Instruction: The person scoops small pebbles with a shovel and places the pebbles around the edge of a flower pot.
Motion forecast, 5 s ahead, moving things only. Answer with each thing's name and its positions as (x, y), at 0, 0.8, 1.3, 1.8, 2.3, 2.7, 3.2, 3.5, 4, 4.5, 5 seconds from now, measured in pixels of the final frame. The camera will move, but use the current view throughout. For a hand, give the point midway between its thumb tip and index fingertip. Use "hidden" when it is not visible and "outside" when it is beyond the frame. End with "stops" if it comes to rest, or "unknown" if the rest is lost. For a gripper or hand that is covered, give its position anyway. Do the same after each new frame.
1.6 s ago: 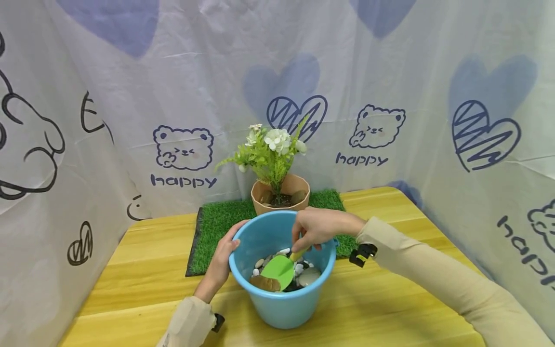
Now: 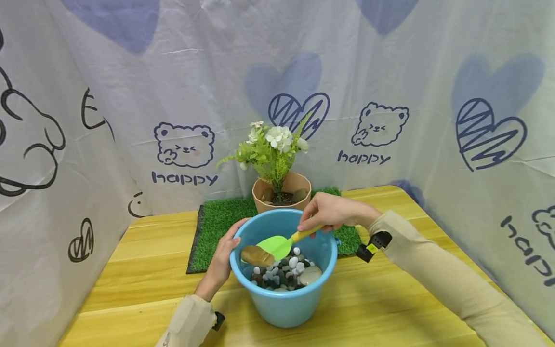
green toy shovel with yellow handle: (289, 242) (299, 230) (305, 217) (306, 205) (310, 195) (313, 192) (314, 190) (314, 189) (313, 187) (311, 185) (305, 183)
flat brown stone: (258, 256) (267, 236) (274, 219) (275, 203) (280, 191) (287, 189) (289, 189) (290, 190) (292, 191) (288, 199) (288, 199)
right hand: (296, 228) (309, 222) (315, 211) (316, 201) (316, 191) (318, 188) (316, 187) (316, 185) (313, 184) (312, 184) (307, 184)

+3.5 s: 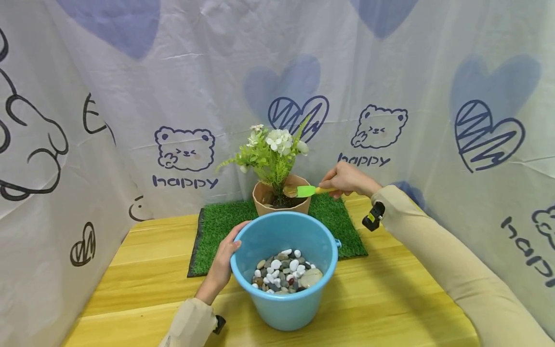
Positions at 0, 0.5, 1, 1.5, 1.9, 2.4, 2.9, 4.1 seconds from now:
green toy shovel with yellow handle: (314, 191) (313, 189) (311, 187) (305, 185) (304, 187) (303, 186) (312, 180) (312, 186)

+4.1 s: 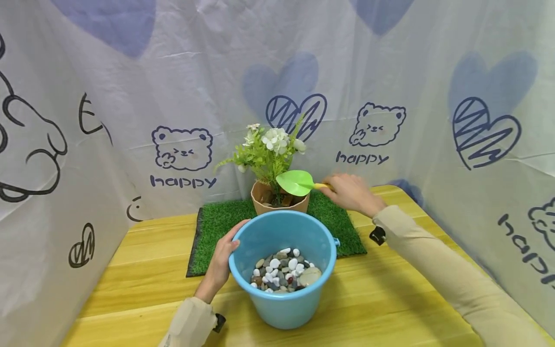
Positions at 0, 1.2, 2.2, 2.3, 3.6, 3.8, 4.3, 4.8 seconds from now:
green toy shovel with yellow handle: (310, 185) (309, 200) (290, 247) (290, 247) (296, 261) (297, 262) (297, 260) (304, 271)
right hand: (318, 190) (316, 203) (295, 241) (295, 242) (302, 253) (302, 253) (303, 252) (308, 263)

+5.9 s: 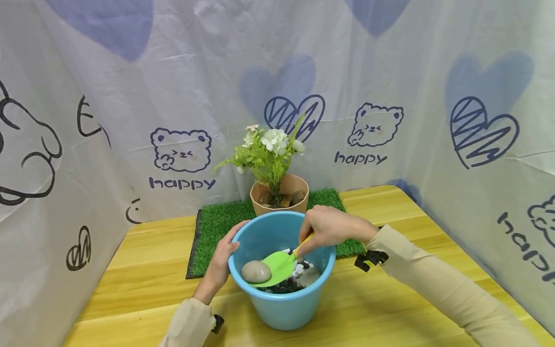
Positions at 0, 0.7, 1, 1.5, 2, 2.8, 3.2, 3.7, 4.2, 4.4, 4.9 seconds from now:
green toy shovel with yellow handle: (290, 258) (285, 251) (285, 246) (286, 240) (293, 233) (297, 215) (300, 206) (304, 196) (300, 195) (299, 195) (296, 198)
smooth gray oval pebble: (256, 272) (255, 261) (255, 256) (254, 248) (261, 237) (265, 217) (269, 202) (276, 192) (276, 192) (275, 195) (275, 200)
right hand: (298, 250) (291, 243) (291, 239) (292, 234) (299, 228) (304, 214) (305, 205) (308, 198) (305, 196) (304, 196) (300, 197)

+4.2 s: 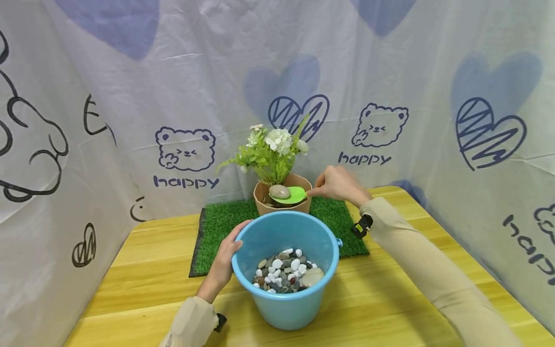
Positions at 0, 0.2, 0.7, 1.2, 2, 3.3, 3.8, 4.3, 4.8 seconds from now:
green toy shovel with yellow handle: (304, 195) (302, 195) (299, 198) (296, 195) (292, 192) (308, 190) (311, 192) (306, 203) (303, 213)
smooth gray oval pebble: (279, 192) (279, 195) (278, 200) (279, 198) (266, 200) stops
right hand: (308, 196) (307, 196) (303, 197) (299, 191) (296, 191) (314, 192) (318, 193) (314, 202) (309, 210)

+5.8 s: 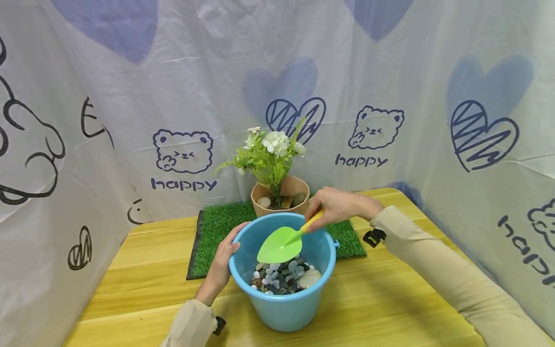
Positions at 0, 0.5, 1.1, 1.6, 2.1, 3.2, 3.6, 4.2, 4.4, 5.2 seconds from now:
green toy shovel with yellow handle: (298, 234) (299, 237) (302, 236) (302, 236) (301, 239) (297, 257) (298, 259) (296, 259) (294, 252) (292, 242)
flat beige pebble: (309, 280) (309, 280) (309, 280) (309, 280) (309, 280) (302, 288) (302, 289) (277, 287) (272, 281) (266, 264)
right hand: (304, 227) (305, 230) (300, 225) (300, 225) (298, 218) (292, 248) (294, 251) (294, 250) (292, 244) (292, 232)

